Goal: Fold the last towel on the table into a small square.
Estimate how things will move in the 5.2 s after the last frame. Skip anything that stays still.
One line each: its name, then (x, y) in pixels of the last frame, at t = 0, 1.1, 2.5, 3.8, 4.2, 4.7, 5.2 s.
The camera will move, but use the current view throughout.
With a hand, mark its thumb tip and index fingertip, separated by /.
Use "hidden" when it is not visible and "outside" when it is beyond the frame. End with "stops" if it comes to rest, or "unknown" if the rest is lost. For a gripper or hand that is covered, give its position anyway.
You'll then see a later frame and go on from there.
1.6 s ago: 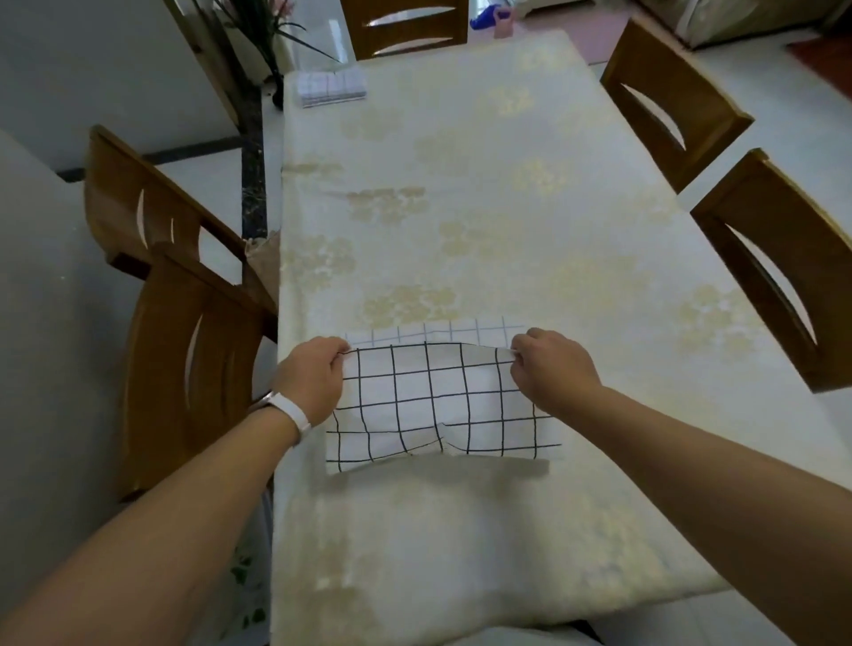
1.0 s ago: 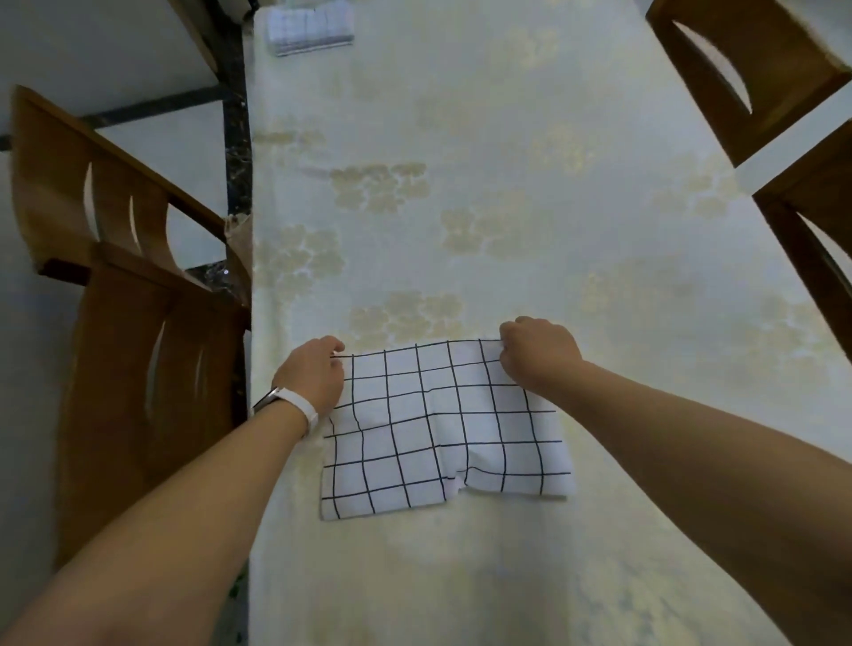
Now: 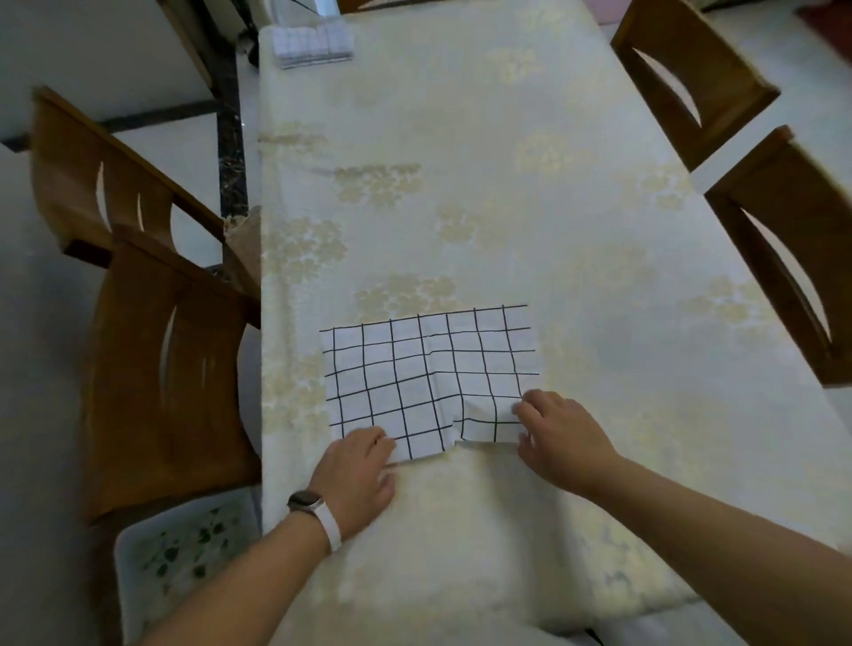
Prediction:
white towel with black grid pattern: (431, 381) (441, 392) (455, 422) (458, 430) (459, 430) (433, 421) (419, 414)
left hand: (387, 487)/(389, 456) (352, 495)/(369, 476) (528, 387)/(545, 386) (539, 359)/(556, 365) (522, 349)/(539, 350) (403, 371)/(421, 371) (348, 399)/(360, 396)
right hand: (533, 444)/(526, 422) (566, 474)/(550, 459) (552, 439)/(561, 426) (574, 435)/(573, 443) (569, 434)/(574, 447) (437, 461)/(442, 468) (374, 465)/(378, 471)

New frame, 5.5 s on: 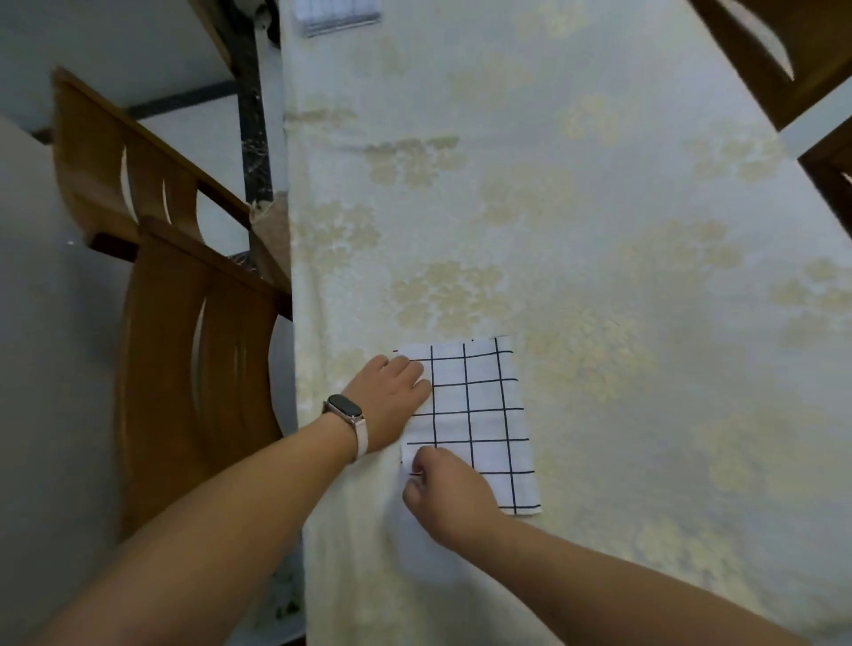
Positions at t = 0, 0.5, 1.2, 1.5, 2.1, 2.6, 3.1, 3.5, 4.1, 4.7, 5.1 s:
white towel with black grid pattern: (466, 421) (459, 429) (465, 433) (462, 429) (465, 434) (450, 441) (425, 419) (427, 532) (431, 520) (426, 470) (426, 469)
left hand: (388, 405)/(408, 396) (494, 450)/(494, 392) (455, 399)/(450, 365) (429, 371)/(417, 338) (429, 370)/(429, 373) (414, 374)/(410, 383) (367, 425)/(362, 432) (398, 576)/(398, 580) (388, 513)/(392, 517) (385, 432)/(385, 440) (394, 445)/(379, 418)
right hand: (410, 477)/(415, 477) (522, 485)/(513, 439) (497, 410)/(490, 386) (487, 382)/(478, 334) (498, 359)/(494, 352) (506, 357)/(500, 353) (495, 399)/(501, 390) (498, 562)/(502, 549) (480, 498)/(486, 500) (467, 424)/(472, 424) (461, 441)/(467, 409)

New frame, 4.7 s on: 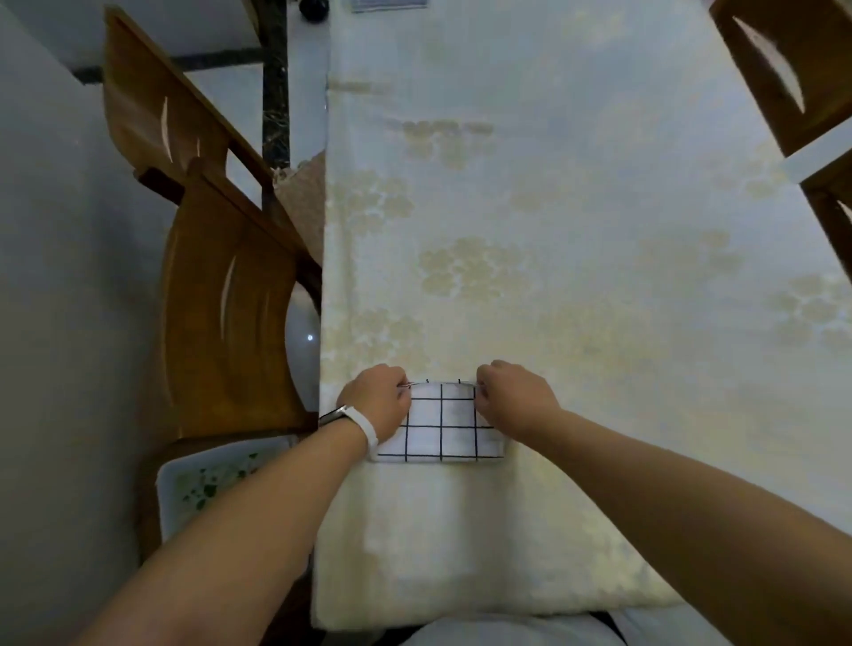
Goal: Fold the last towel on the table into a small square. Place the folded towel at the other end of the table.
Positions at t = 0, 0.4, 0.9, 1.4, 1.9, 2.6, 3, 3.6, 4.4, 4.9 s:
white towel with black grid pattern: (439, 422) (438, 422) (437, 435) (433, 456) (504, 537) outside outside outside outside outside
left hand: (405, 384)/(403, 393) (412, 398)/(399, 373) (395, 411)/(396, 415) (391, 439)/(392, 430) (444, 538)/(444, 511) (808, 638)/(818, 614) outside outside outside outside
right hand: (482, 384)/(486, 385) (474, 400)/(481, 373) (488, 410)/(485, 405) (482, 473)/(474, 464) (569, 564)/(560, 545) outside outside outside outside outside

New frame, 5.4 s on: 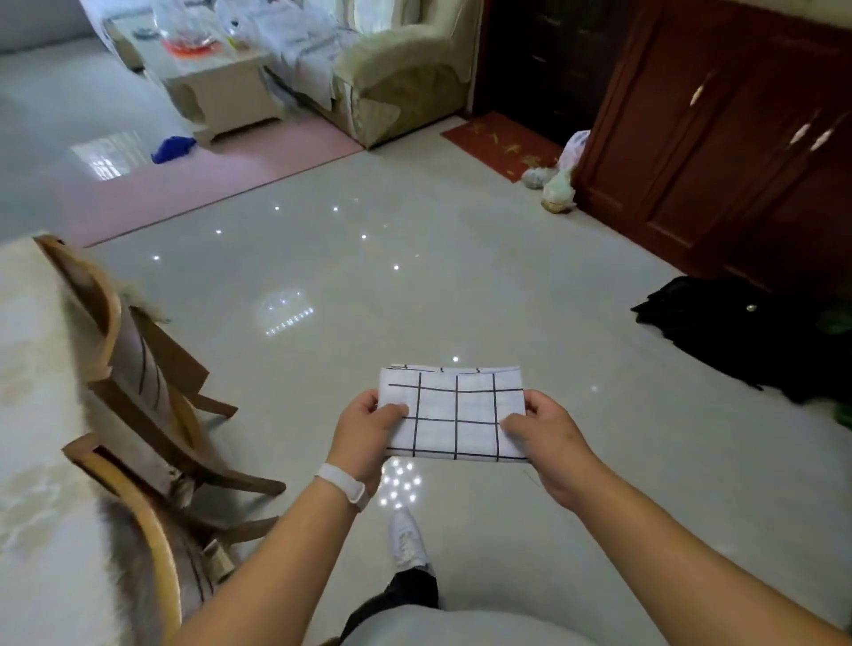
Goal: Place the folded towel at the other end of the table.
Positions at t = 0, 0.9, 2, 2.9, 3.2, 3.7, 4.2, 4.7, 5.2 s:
white towel with black grid pattern: (453, 413) (291, 225) (189, 137) (47, 115) (33, 99) (3, 71) outside outside outside
left hand: (403, 408)/(407, 399) (254, 230)/(253, 225) (166, 151)/(164, 147) (17, 126)/(12, 128) (9, 110)/(3, 106) outside outside outside outside
right hand: (504, 426)/(493, 406) (331, 222)/(318, 213) (217, 122)/(210, 129) (73, 100)/(69, 106) (62, 89)/(54, 90) (30, 63)/(22, 64) outside outside outside

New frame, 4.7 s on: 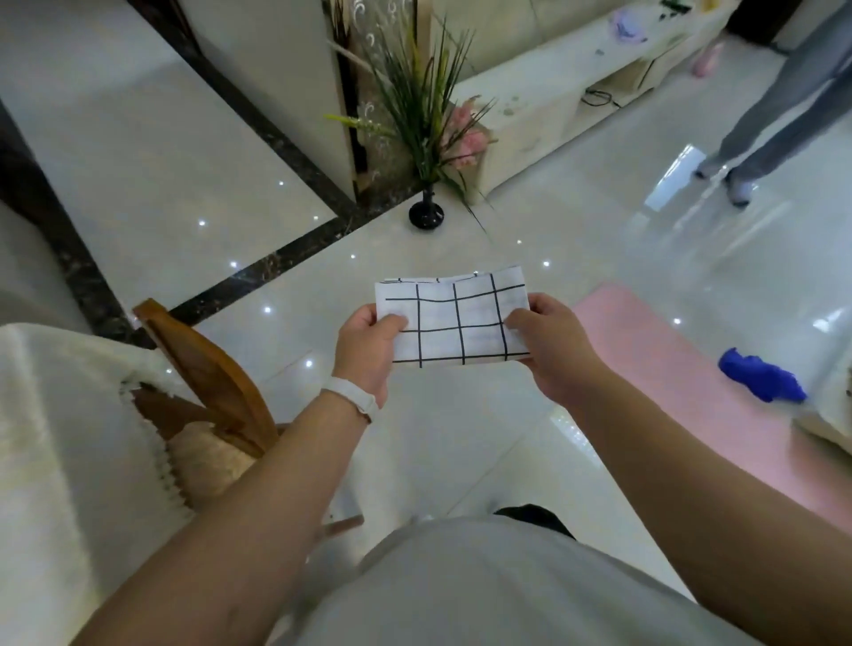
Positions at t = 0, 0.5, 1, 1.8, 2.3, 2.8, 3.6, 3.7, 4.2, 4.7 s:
white towel with black grid pattern: (453, 317) (381, 226) (321, 145) (115, 119) outside outside outside outside outside outside
left hand: (405, 322)/(406, 308) (347, 240)/(344, 228) (289, 159)/(280, 151) (82, 136)/(75, 130) outside outside outside outside outside outside
right hand: (509, 325)/(501, 310) (427, 219)/(419, 209) (358, 130)/(350, 128) (151, 97)/(142, 100) outside outside outside outside outside outside

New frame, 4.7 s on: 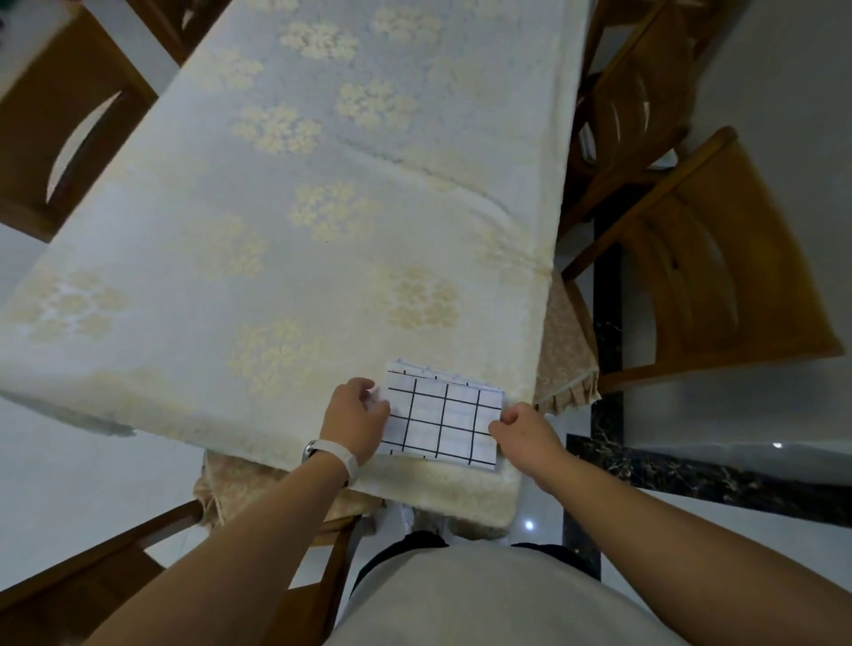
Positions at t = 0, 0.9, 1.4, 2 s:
left hand: (383, 398)/(375, 386) (424, 444)/(415, 445) (419, 440)/(409, 440) (384, 377)/(367, 367)
right hand: (493, 426)/(503, 430) (424, 383)/(423, 370) (435, 376)/(426, 361) (497, 412)/(505, 421)

